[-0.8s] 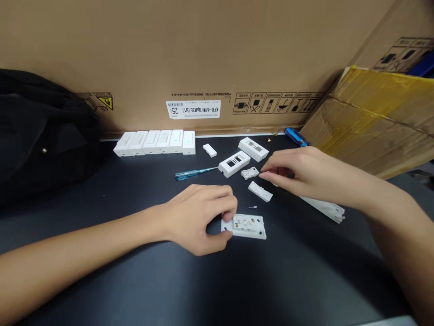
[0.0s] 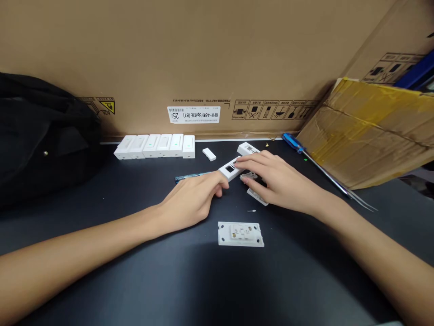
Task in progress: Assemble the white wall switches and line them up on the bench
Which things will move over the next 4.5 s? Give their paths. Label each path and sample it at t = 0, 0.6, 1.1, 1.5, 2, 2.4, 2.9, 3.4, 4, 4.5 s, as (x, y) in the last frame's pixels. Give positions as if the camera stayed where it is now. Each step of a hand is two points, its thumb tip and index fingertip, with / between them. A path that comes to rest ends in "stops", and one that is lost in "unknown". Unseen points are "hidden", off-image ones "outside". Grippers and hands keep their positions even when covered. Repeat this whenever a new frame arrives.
white switch housing: (230, 169) (229, 184) (228, 194) stops
white rocker button: (257, 197) (257, 197) (257, 197) (266, 185) (258, 187) (243, 195) (244, 197) (244, 191) (237, 183) (231, 191)
left hand: (213, 188)/(223, 191) (224, 199)/(221, 192) (222, 206)/(220, 195) (222, 209)/(231, 190) (226, 209)/(233, 191) (226, 208)/(230, 190) (227, 207)/(224, 192) (227, 207)/(227, 191) (226, 206)/(228, 181) (227, 207)/(230, 191)
right hand: (244, 178)/(234, 169) (249, 183)/(239, 171) (267, 186)/(269, 185) (267, 192)/(255, 185) (261, 197)/(265, 189) (249, 204)/(240, 190) (246, 214)/(233, 192) (241, 210)/(238, 191) (244, 191)/(240, 187) (242, 193)/(236, 191)

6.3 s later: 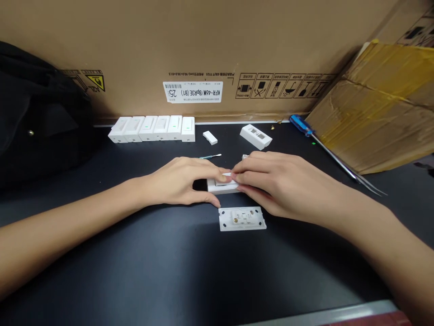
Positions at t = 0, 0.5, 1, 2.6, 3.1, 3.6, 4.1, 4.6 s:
white switch housing: (225, 185) (226, 184) (223, 175) (232, 184) stops
left hand: (221, 206)/(233, 183) (217, 205)/(234, 184) (215, 176)/(222, 172) (216, 192)/(220, 179) (216, 191)/(220, 179) (217, 192)/(220, 179) (215, 194)/(233, 178) (220, 197)/(233, 179)
right hand: (242, 185)/(234, 185) (242, 183)/(234, 186) (258, 177)/(254, 176) (320, 146)/(310, 143) (318, 150)/(305, 142) (307, 151)/(296, 147) (300, 152)/(296, 143) (309, 141)/(305, 133)

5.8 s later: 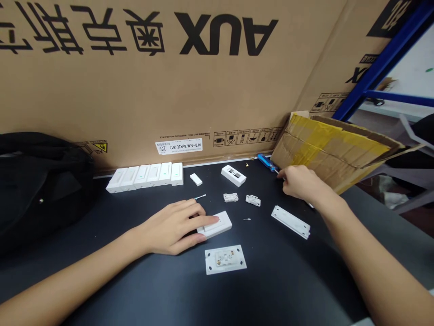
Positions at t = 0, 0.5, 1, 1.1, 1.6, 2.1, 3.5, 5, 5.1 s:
white switch housing: (233, 175) (233, 175) (233, 175) (233, 175) (243, 182) (252, 183) (240, 191) stops
large blue-handled screwdriver: (273, 168) (278, 171) (275, 173) (260, 186) stops
left hand: (204, 237)/(216, 220) (203, 236)/(216, 220) (203, 234)/(215, 219) (203, 234)/(216, 219) (203, 234)/(216, 220) (204, 234)/(215, 219) (208, 249)/(206, 220) stops
right hand: (288, 186)/(276, 180) (294, 178)/(283, 179) (287, 178)/(271, 171) (276, 179)/(256, 168) (271, 182)/(252, 182) (267, 175)/(257, 175) (209, 214)/(205, 208) (216, 215)/(217, 215) (217, 214)/(218, 216)

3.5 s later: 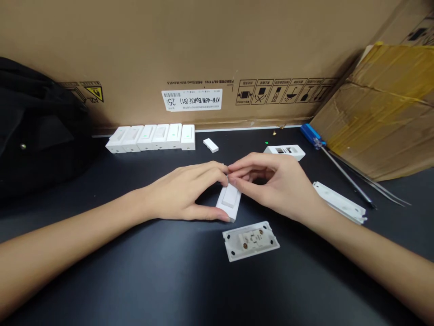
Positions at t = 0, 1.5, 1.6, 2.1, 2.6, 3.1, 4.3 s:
left hand: (229, 222)/(226, 189) (230, 219)/(225, 189) (230, 219)/(225, 189) (231, 218)/(226, 188) (230, 218)/(229, 186) (240, 222)/(230, 186) (239, 222)/(232, 183)
right hand: (232, 181)/(226, 173) (241, 183)/(244, 183) (242, 182)/(245, 184) (245, 184)/(247, 183) (250, 182)/(252, 183) (235, 182)/(241, 179) (240, 184)/(245, 187)

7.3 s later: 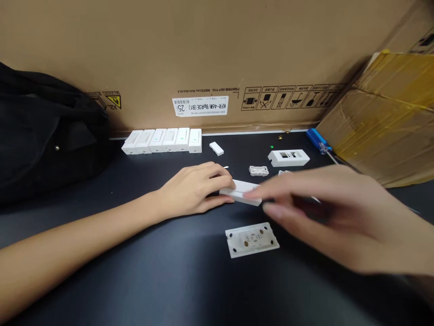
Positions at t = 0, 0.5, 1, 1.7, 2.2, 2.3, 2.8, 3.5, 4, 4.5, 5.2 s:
white switch housing: (241, 193) (252, 191) (287, 207) (279, 195) (254, 196) (252, 198) (276, 188) (260, 212) (254, 205) (255, 200) (251, 205)
white switch base plate with terminals: (252, 240) (252, 240) (253, 237) (252, 229) (252, 238) (251, 236) (249, 224) (251, 226) (247, 219) (246, 213) (247, 217)
white rocker button: (241, 189) (253, 188) (295, 204) (279, 187) (256, 191) (253, 193) (283, 183) (267, 207) (264, 201) (266, 197) (258, 201)
left hand: (233, 200)/(229, 191) (235, 206)/(224, 191) (231, 252)/(231, 232) (229, 237)/(231, 222) (229, 246)/(230, 227) (228, 244)/(228, 226) (233, 236)/(228, 209) (239, 236)/(227, 197) (234, 225)/(222, 187) (235, 219)/(226, 189) (236, 226)/(251, 198)
right hand: (266, 206)/(250, 202) (259, 202)/(261, 196) (300, 216)/(280, 204) (276, 201)/(256, 193) (269, 193)/(242, 181) (268, 199)/(243, 188) (280, 210)/(280, 192) (271, 231)/(269, 217) (260, 225)/(271, 217) (260, 219)/(259, 209) (250, 224)/(256, 209)

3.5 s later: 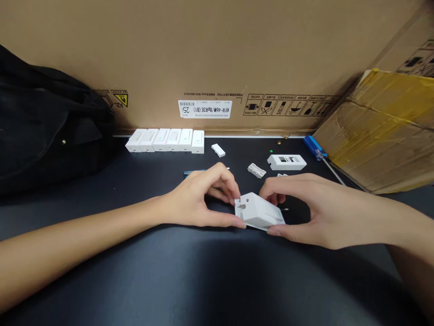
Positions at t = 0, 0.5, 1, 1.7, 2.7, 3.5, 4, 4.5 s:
white switch housing: (261, 211) (255, 204) (256, 199) (252, 205) (249, 182) (248, 177) (244, 183) (245, 183)
white switch base plate with terminals: (252, 224) (249, 217) (248, 212) (248, 216) (247, 193) (250, 189) (245, 173) (245, 171)
white rocker button: (268, 206) (265, 201) (267, 198) (259, 200) (250, 171) hidden hidden hidden
left hand: (242, 233)/(231, 195) (237, 222)/(227, 186) (238, 216)/(230, 188) (239, 223)/(254, 197) (239, 199)/(234, 181) (240, 210)/(245, 174) (235, 170)/(241, 168) (236, 172)/(240, 175)
right hand: (271, 229)/(270, 216) (261, 223)/(271, 216) (261, 218)/(260, 209) (251, 223)/(256, 209) (254, 197)/(278, 197) (257, 185)/(276, 199) (263, 184)/(258, 165) (258, 181)/(261, 176)

